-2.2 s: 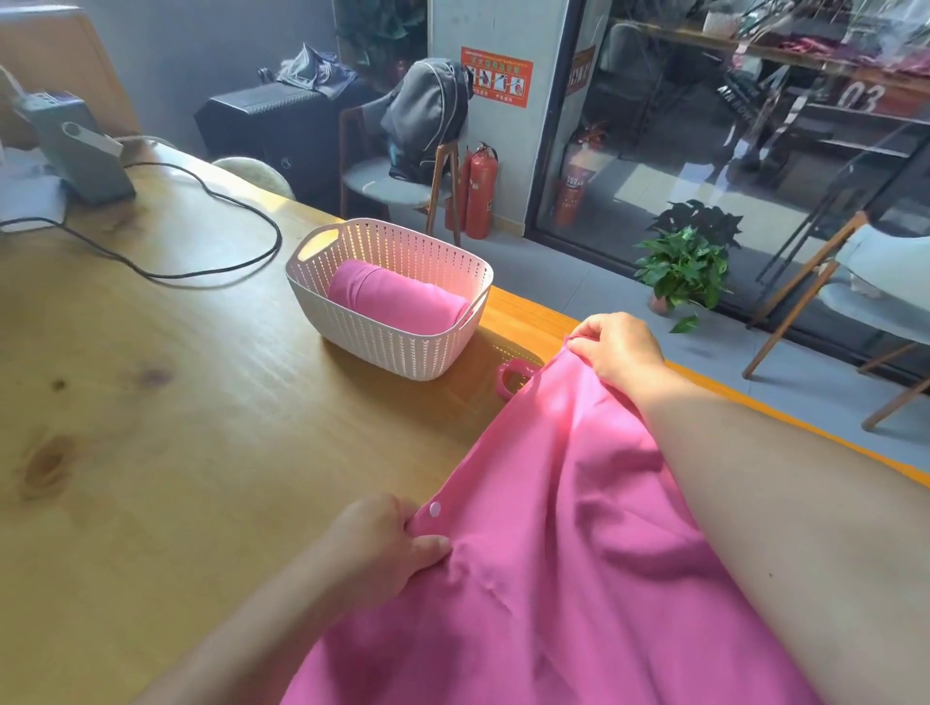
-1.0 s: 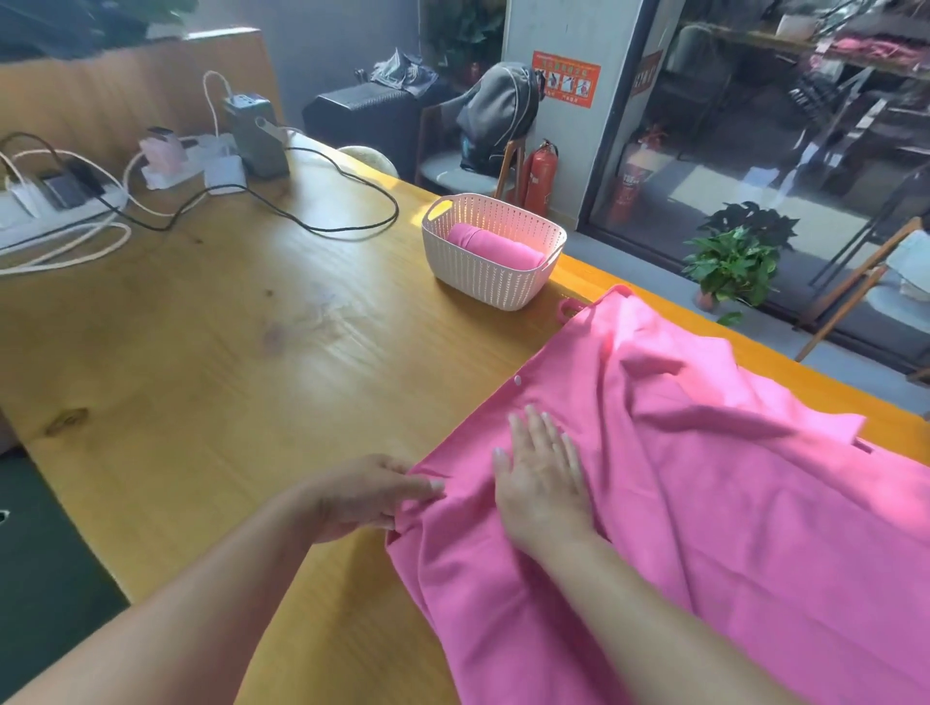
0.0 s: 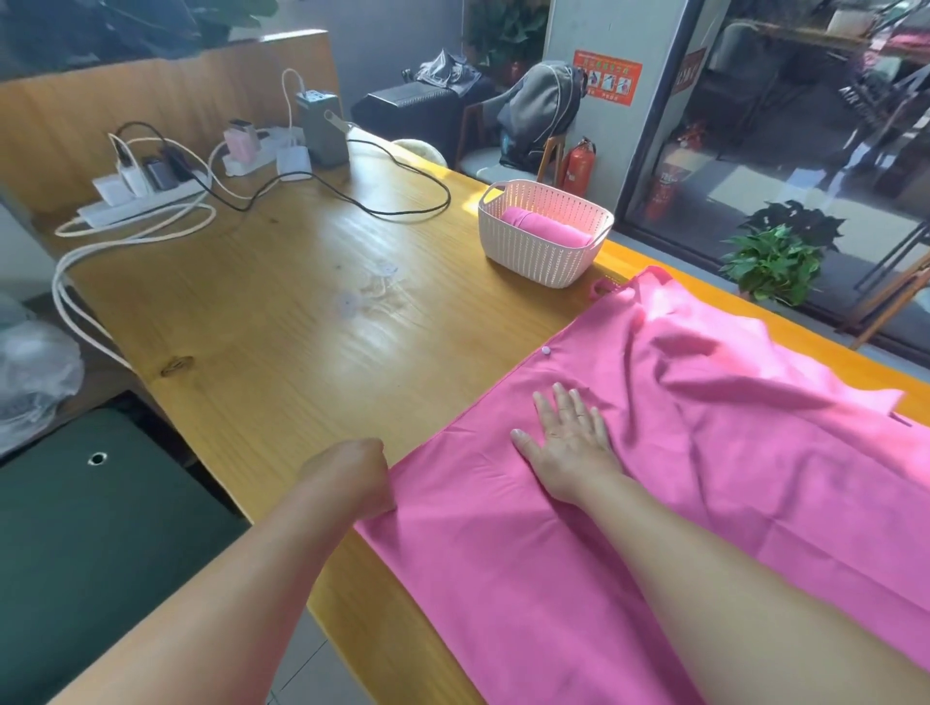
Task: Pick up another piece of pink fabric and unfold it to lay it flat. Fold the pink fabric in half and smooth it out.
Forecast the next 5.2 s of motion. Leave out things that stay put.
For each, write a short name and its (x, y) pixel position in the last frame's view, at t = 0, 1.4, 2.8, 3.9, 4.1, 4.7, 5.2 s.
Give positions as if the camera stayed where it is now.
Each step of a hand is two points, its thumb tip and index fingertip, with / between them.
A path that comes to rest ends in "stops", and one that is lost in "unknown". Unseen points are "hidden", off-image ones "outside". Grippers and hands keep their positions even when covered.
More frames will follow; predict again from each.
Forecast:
pink fabric: (719, 531) (767, 528) (751, 498) (762, 551) (793, 582) (842, 643) (867, 675)
left hand: (382, 485)/(374, 470) (727, 336)/(718, 315) (716, 330)/(698, 303) (633, 393)/(625, 367) (586, 438)/(585, 402) (559, 528)/(509, 455) (576, 567)/(533, 468)
right hand: (517, 427)/(540, 388) outside (902, 450)/outside (894, 542)/outside (909, 656)/outside outside (654, 647)/(696, 586)

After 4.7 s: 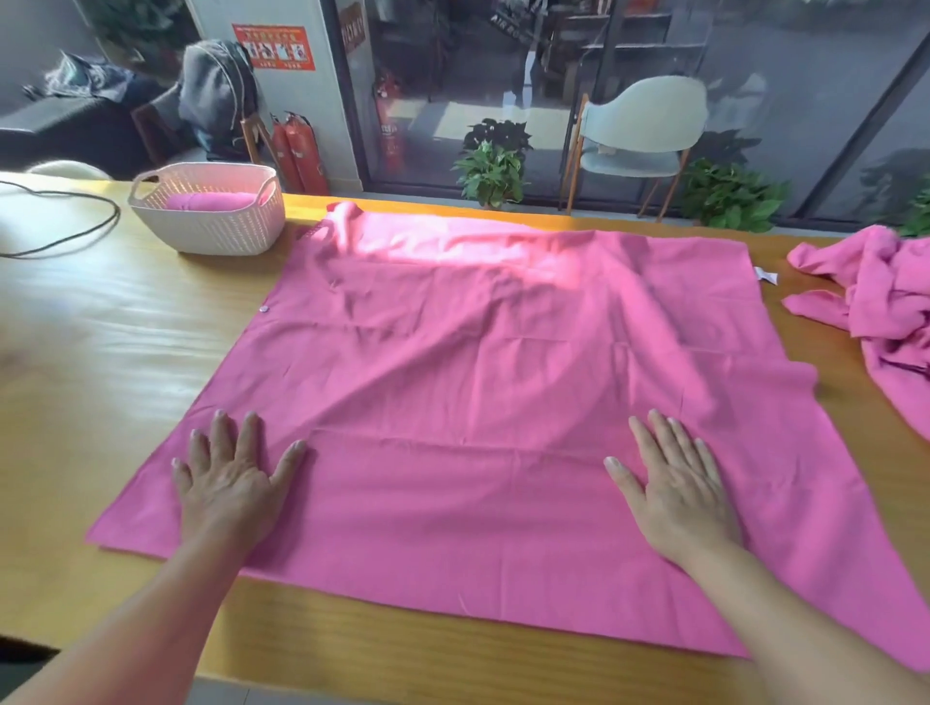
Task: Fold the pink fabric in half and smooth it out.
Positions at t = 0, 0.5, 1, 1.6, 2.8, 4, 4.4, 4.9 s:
pink fabric: (501, 400) (506, 407) (471, 423) (485, 408) (602, 338) (606, 336) (601, 345) (597, 346)
left hand: (298, 442)/(245, 412) (315, 461)/(261, 409) (278, 490)/(228, 432) (503, 401)/(493, 352) (675, 259)/(685, 232) (706, 247)/(695, 246) (690, 244)/(684, 251) (698, 240)/(692, 234)
right hand: (618, 463)/(640, 415) (381, 477)/(400, 419) (338, 547)/(366, 470) (561, 413)/(584, 368) (734, 252)/(731, 244) (727, 252)/(729, 260) (725, 249)/(728, 259) (724, 236)/(723, 241)

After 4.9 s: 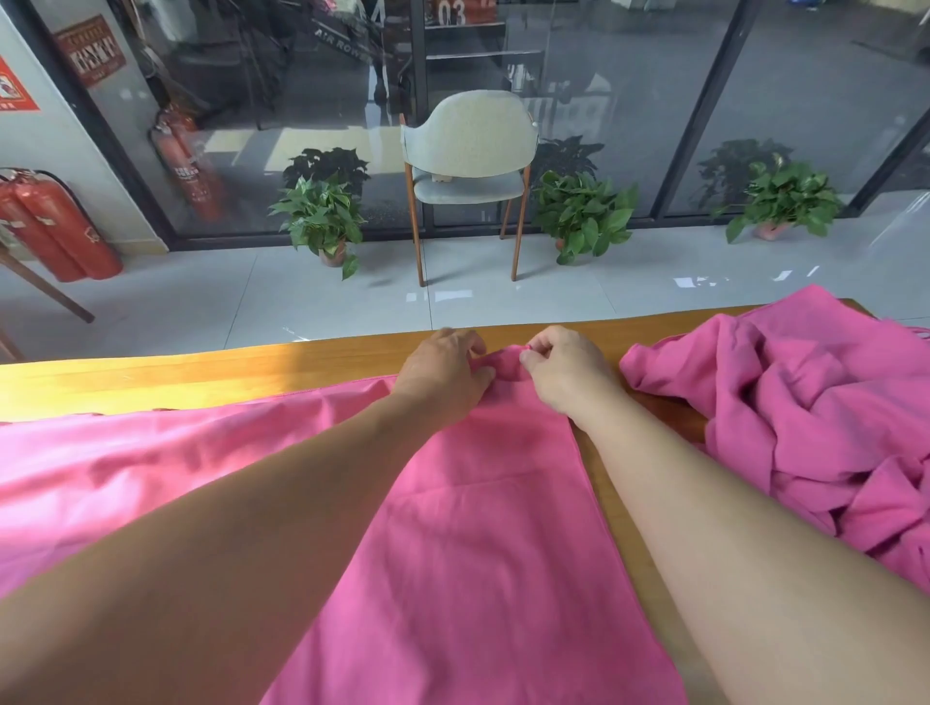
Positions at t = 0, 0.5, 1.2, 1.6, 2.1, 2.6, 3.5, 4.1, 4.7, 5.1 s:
pink fabric: (334, 611) (331, 620) (336, 605) (339, 605) (378, 624) (340, 665) (237, 697) outside outside outside
left hand: (487, 363)/(482, 348) (526, 331)/(525, 340) (515, 316)/(517, 325) (512, 315)/(514, 323) (522, 331)/(517, 340) (545, 438)/(540, 399) (589, 517)/(568, 450) (653, 656)/(616, 572) outside/(612, 586) outside
right hand: (526, 347)/(526, 358) (538, 373)/(546, 384) (549, 412)/(547, 419) (556, 446)/(617, 490) (560, 505)/(626, 551) (562, 504)/(621, 542) outside outside outside outside

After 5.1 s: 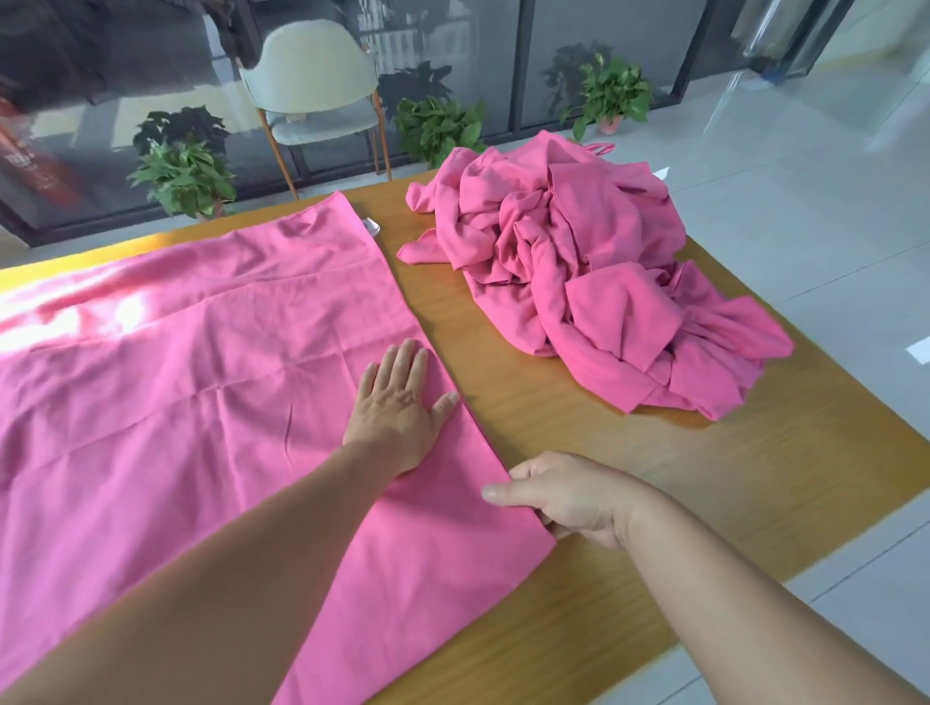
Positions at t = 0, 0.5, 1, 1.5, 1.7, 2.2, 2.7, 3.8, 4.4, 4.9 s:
pink fabric: (174, 451) (169, 483) (60, 553) (20, 601) (60, 572) (73, 560) (102, 508) (120, 451) (79, 434) (131, 441)
left hand: (452, 389)/(418, 343) (473, 415)/(430, 367) (366, 461)/(337, 407) (335, 580)/(276, 506) (233, 526)/(184, 477) (112, 489)/(73, 453) (24, 427)/outside (12, 316)/outside outside outside
right hand: (473, 492)/(498, 500) (534, 522)/(547, 543) (482, 472)/(469, 435) (402, 499)/(434, 427) (279, 484)/(282, 419) (219, 420)/(232, 363) (159, 370)/(185, 318) (155, 269)/(132, 237) (139, 303)/(128, 296) (170, 257)/(166, 259)

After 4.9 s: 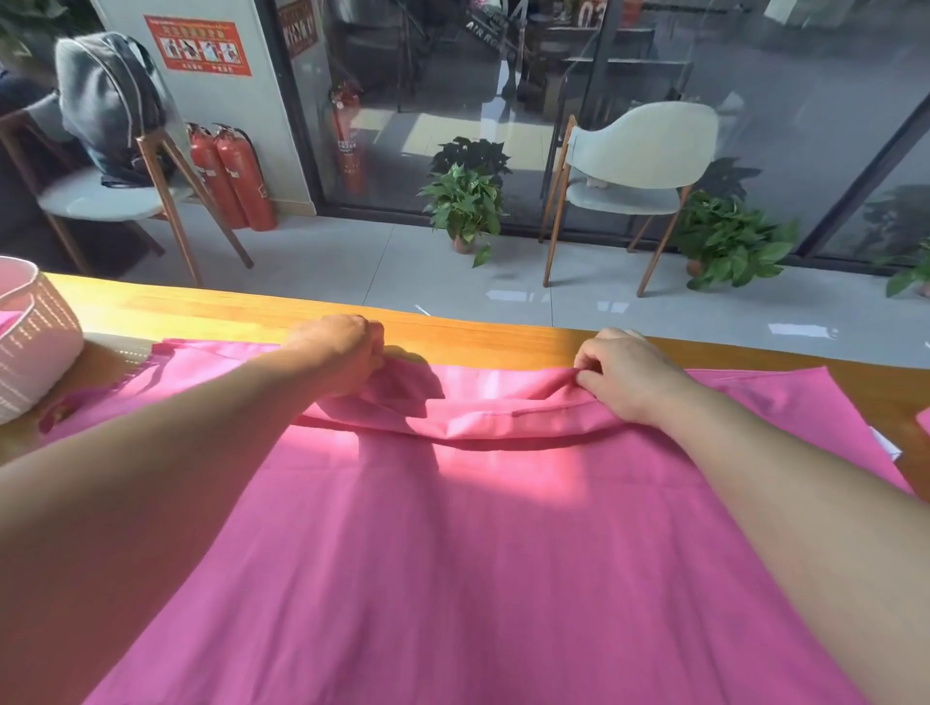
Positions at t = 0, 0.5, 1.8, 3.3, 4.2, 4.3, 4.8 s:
pink fabric: (465, 611) (462, 595) (460, 587) (483, 589) (493, 567) (498, 567) (483, 597)
left hand: (378, 350)/(371, 354) (352, 378)/(399, 376) (338, 372)/(325, 344) (690, 448)/(647, 378) (696, 456)/(651, 375) (698, 455)/(651, 375) (668, 443)/(641, 383)
right hand: (577, 371)/(577, 376) (585, 399)/(559, 376) (658, 388)/(674, 356) (783, 394)/(788, 367) (705, 383)/(719, 345) (687, 419)/(681, 375) (701, 423)/(706, 380)

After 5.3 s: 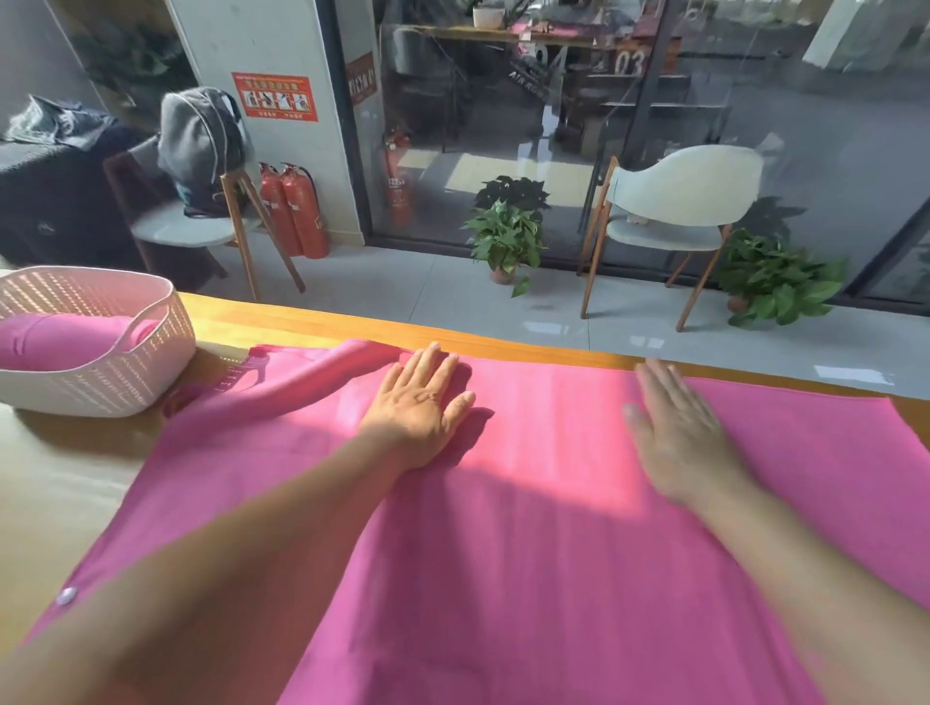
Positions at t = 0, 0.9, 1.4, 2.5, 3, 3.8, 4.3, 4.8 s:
pink fabric: (509, 611) (446, 593) (425, 582) (441, 620) outside outside outside outside
left hand: (467, 391)/(451, 350) (307, 397)/(296, 358) (276, 366)/(251, 355) (379, 439)/(367, 388) (419, 518)/(404, 448) outside/(459, 655) outside/(699, 659) outside
right hand: (632, 400)/(644, 359) (452, 408)/(469, 371) (450, 405)/(466, 368) (481, 403)/(482, 367) (443, 499)/(465, 442) outside/(874, 695) outside outside

